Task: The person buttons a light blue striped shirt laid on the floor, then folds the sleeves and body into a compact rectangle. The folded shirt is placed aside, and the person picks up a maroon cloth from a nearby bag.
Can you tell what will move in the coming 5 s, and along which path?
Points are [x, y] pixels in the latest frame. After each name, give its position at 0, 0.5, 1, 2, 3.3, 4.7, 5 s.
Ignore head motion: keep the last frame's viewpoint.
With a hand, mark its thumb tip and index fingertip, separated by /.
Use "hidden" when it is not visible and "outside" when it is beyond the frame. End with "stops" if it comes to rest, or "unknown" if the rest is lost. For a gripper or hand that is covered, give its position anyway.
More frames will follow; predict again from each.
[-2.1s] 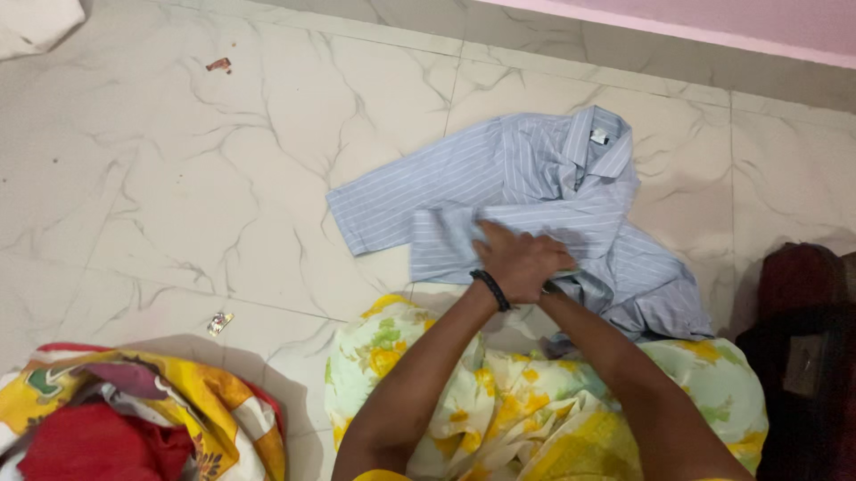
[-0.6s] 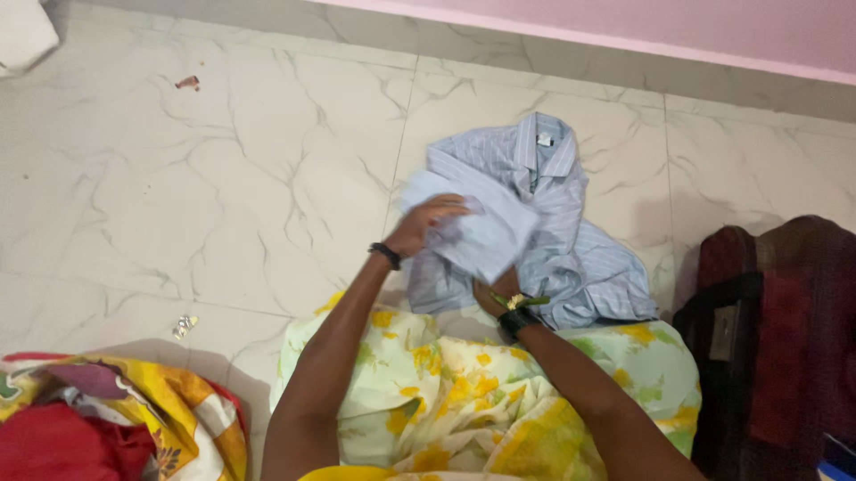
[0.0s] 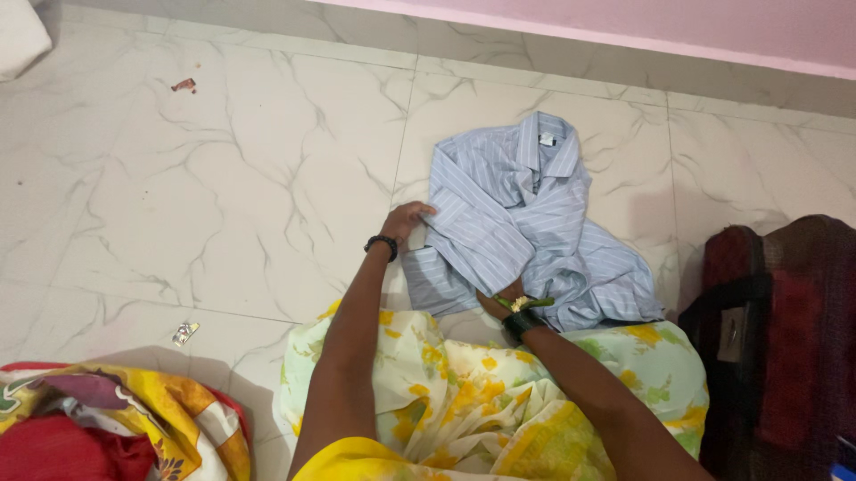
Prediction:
light blue striped shirt: [544, 237] [543, 235] [541, 231] [537, 216] [559, 238] [555, 232] [562, 233]
left hand: [415, 219]/[432, 215] [432, 218]/[449, 212] [311, 178]/[323, 161] [213, 308]/[212, 284] [438, 275]/[467, 267] [433, 262]/[457, 256] [430, 256]/[458, 251]
right hand: [479, 278]/[481, 269] [479, 278]/[482, 269] [477, 267]/[480, 257] [473, 252]/[464, 239] [600, 184]/[599, 160] [595, 189]/[594, 180] [600, 233]/[602, 221]

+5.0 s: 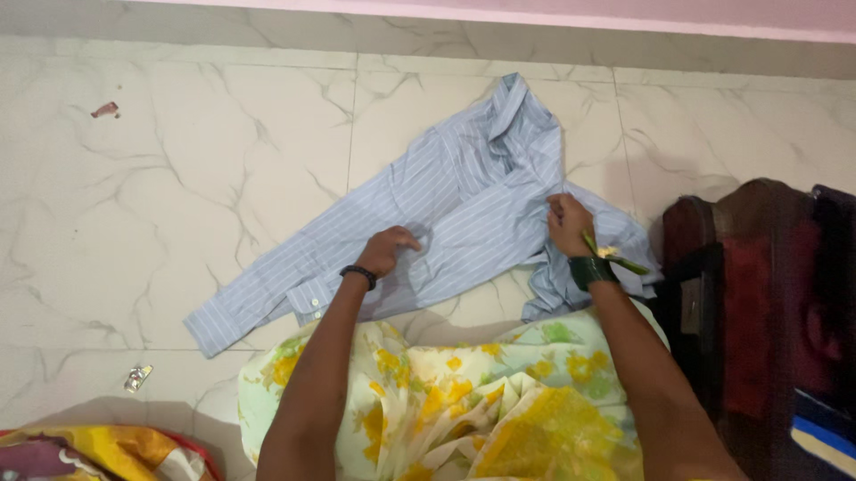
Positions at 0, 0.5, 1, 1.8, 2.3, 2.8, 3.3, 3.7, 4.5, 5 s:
light blue striped shirt: [515, 220] [515, 210] [507, 202] [500, 201] stops
left hand: [388, 260]/[416, 251] [373, 243]/[396, 232] [306, 250]/[326, 238] [377, 259]/[411, 243] [263, 240]/[283, 246] [220, 329]/[246, 322] [207, 339]/[217, 310] [224, 327]/[240, 301] [185, 328]/[200, 312] [211, 343]/[218, 326]
right hand: [552, 216]/[552, 204] [559, 211]/[560, 201] [536, 223]/[539, 211] [427, 227]/[425, 213] [462, 234]/[462, 199] [466, 273]/[460, 254] [466, 272]/[460, 255] [468, 272]/[462, 256] [502, 237]/[503, 226] [500, 242]/[502, 230]

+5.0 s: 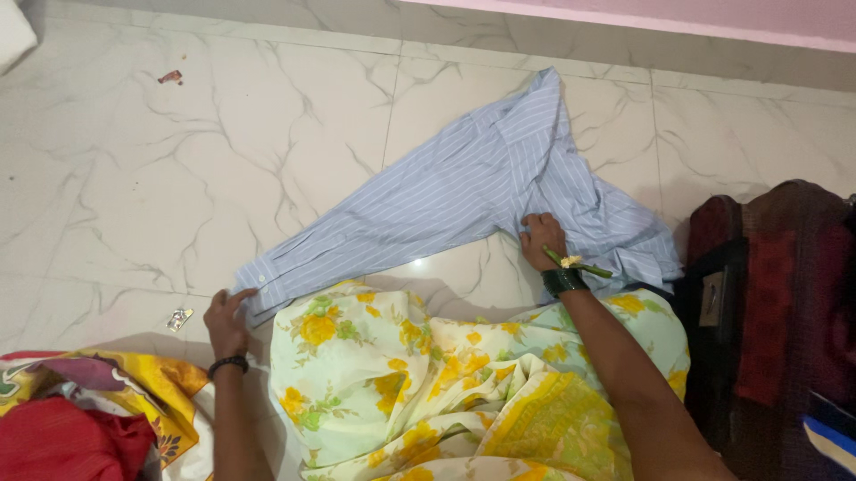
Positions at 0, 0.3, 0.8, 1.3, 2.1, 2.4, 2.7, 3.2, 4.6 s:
light blue striped shirt: [527, 190] [523, 189] [527, 173] [507, 182] [528, 166] [517, 194] [499, 226] [497, 238] [484, 209]
left hand: [240, 305]/[249, 290] [242, 293]/[251, 278] [250, 294]/[265, 278] [230, 283]/[252, 269] [233, 287]/[248, 271] [224, 306]/[246, 288] [215, 333]/[233, 288] [378, 231]/[407, 217] [408, 220]/[432, 201]
right hand: [522, 235]/[525, 223] [524, 238]/[526, 225] [488, 161]/[480, 150] [494, 108]/[495, 107] [466, 137]/[461, 112] [435, 195]/[437, 164] [438, 267]/[423, 244] [605, 220]/[626, 199] [582, 228]/[598, 209]

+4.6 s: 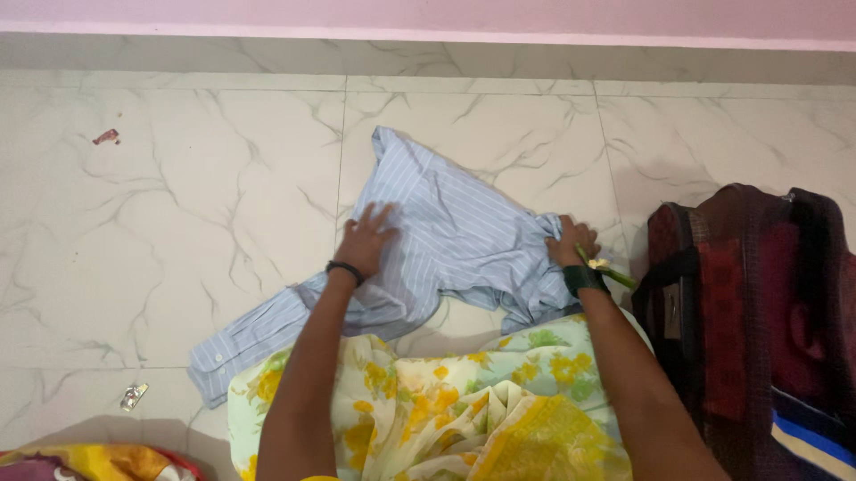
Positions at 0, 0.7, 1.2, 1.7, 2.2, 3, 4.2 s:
light blue striped shirt: [448, 234] [393, 209] [385, 191] [401, 201] [402, 207] [401, 203] [416, 212]
left hand: [371, 253]/[394, 232] [304, 255]/[311, 218] [381, 250]/[393, 244] [324, 252]/[347, 247] [321, 257]/[348, 246] [315, 248]/[339, 246] [337, 236]/[358, 222]
right hand: [547, 242]/[561, 222] [587, 212]/[611, 204] [474, 261]/[491, 229] [597, 223]/[604, 212] [555, 188]/[577, 177] [537, 213]/[555, 191] [642, 138]/[651, 135]

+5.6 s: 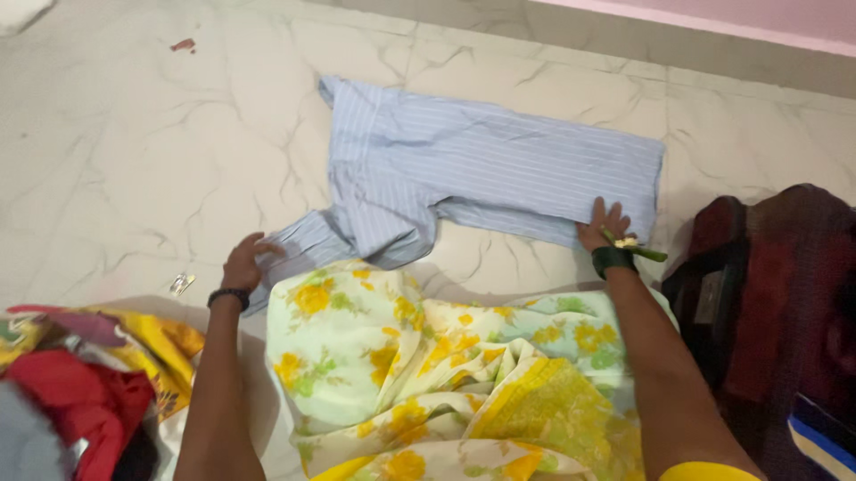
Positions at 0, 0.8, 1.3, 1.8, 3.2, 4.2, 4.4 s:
light blue striped shirt: [468, 163] [476, 164] [485, 176] [496, 174] [481, 170] [493, 170] [487, 163]
left hand: [258, 263]/[280, 251] [274, 307]/[287, 301] [230, 211]/[252, 187] [469, 197]/[507, 175] [484, 254]/[512, 244] [401, 163]/[423, 139] [402, 156]/[422, 136]
right hand: [572, 225]/[596, 195] [573, 238]/[595, 214] [562, 228]/[573, 205] [569, 202]/[528, 207] [571, 219]/[578, 211] [523, 167]/[533, 158] [658, 117]/[665, 106]

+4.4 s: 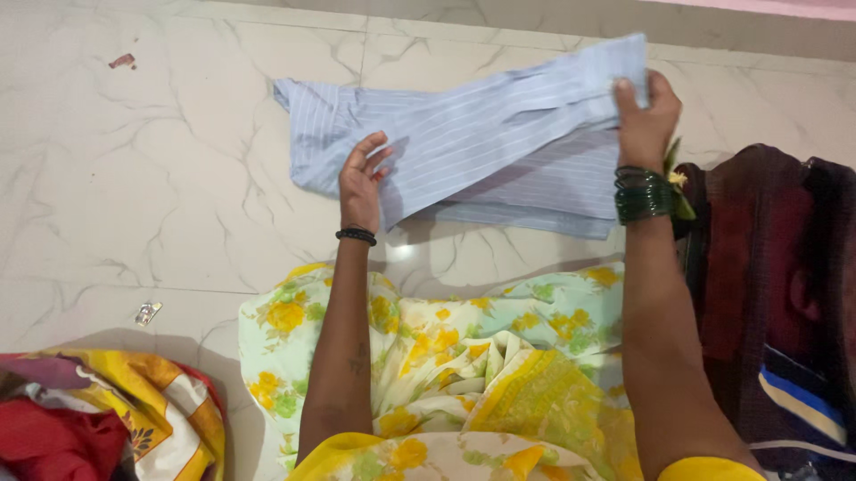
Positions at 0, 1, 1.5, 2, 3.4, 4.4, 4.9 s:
light blue striped shirt: [448, 158] [458, 157] [472, 159] [473, 162] [486, 161] [481, 173] [477, 169]
left hand: [357, 159]/[378, 136] [362, 205]/[378, 198] [370, 203]/[392, 196] [351, 197]/[374, 184] [360, 198]/[379, 164] [370, 206]/[386, 170] [425, 228]/[447, 203]
right hand: [614, 93]/[620, 82] [546, 181]/[559, 148] [588, 190]/[609, 169] [624, 197]/[657, 185] [415, 158]/[418, 128] [616, 194]/[656, 192] [611, 187]/[635, 199]

